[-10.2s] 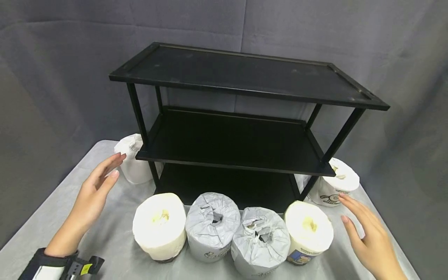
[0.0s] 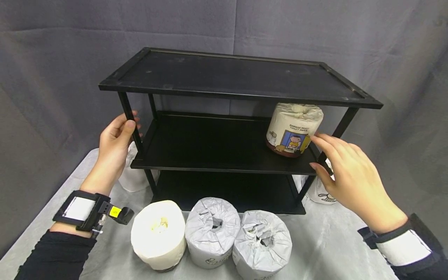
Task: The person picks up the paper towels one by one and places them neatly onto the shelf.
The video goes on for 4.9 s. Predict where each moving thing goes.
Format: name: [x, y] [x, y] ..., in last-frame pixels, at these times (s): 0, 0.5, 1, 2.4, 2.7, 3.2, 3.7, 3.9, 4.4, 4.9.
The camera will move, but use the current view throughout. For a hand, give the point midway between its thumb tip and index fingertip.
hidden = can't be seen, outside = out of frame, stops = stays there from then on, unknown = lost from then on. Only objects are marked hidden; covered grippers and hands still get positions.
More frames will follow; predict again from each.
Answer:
white paper roll with black cartoon drawing: [324, 190] [324, 190] [324, 190] [324, 190] [327, 180] [326, 179] [326, 180] [327, 179] [332, 182] [339, 186]
right hand: [310, 151] [336, 155] [350, 161] [326, 182] [323, 185] [324, 185] [323, 184] [326, 184] [331, 185] [340, 190]

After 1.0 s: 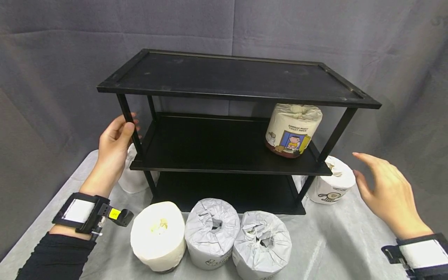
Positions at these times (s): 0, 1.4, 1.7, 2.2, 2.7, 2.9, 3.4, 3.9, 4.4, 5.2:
white paper roll with black cartoon drawing: [330, 182] [330, 182] [325, 181] [324, 180] [324, 180] [325, 180] [329, 182] [335, 186] [342, 183] [362, 179]
right hand: [349, 161] [325, 182] [323, 185] [323, 185] [323, 185] [325, 184] [331, 185] [339, 190] [351, 192] [368, 190]

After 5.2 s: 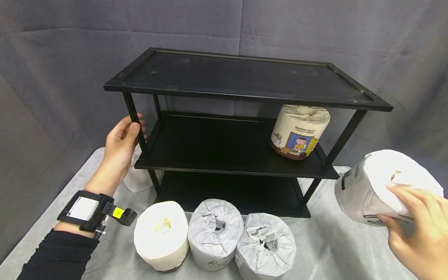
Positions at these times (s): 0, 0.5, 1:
white paper roll with black cartoon drawing: [386, 189] [387, 185] [358, 176]
right hand: [378, 195] [377, 193] [355, 188]

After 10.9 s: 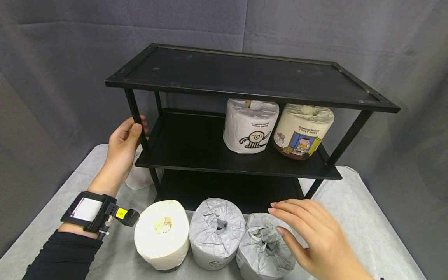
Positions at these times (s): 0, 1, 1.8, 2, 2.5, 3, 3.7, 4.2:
gray wrapped paper roll: [266, 247] [266, 247] [266, 247] [266, 247] [267, 247] [266, 248] [273, 247] [281, 240]
right hand: [272, 214] [268, 244] [266, 254] [267, 257] [265, 259] [263, 254] [271, 255] [280, 247]

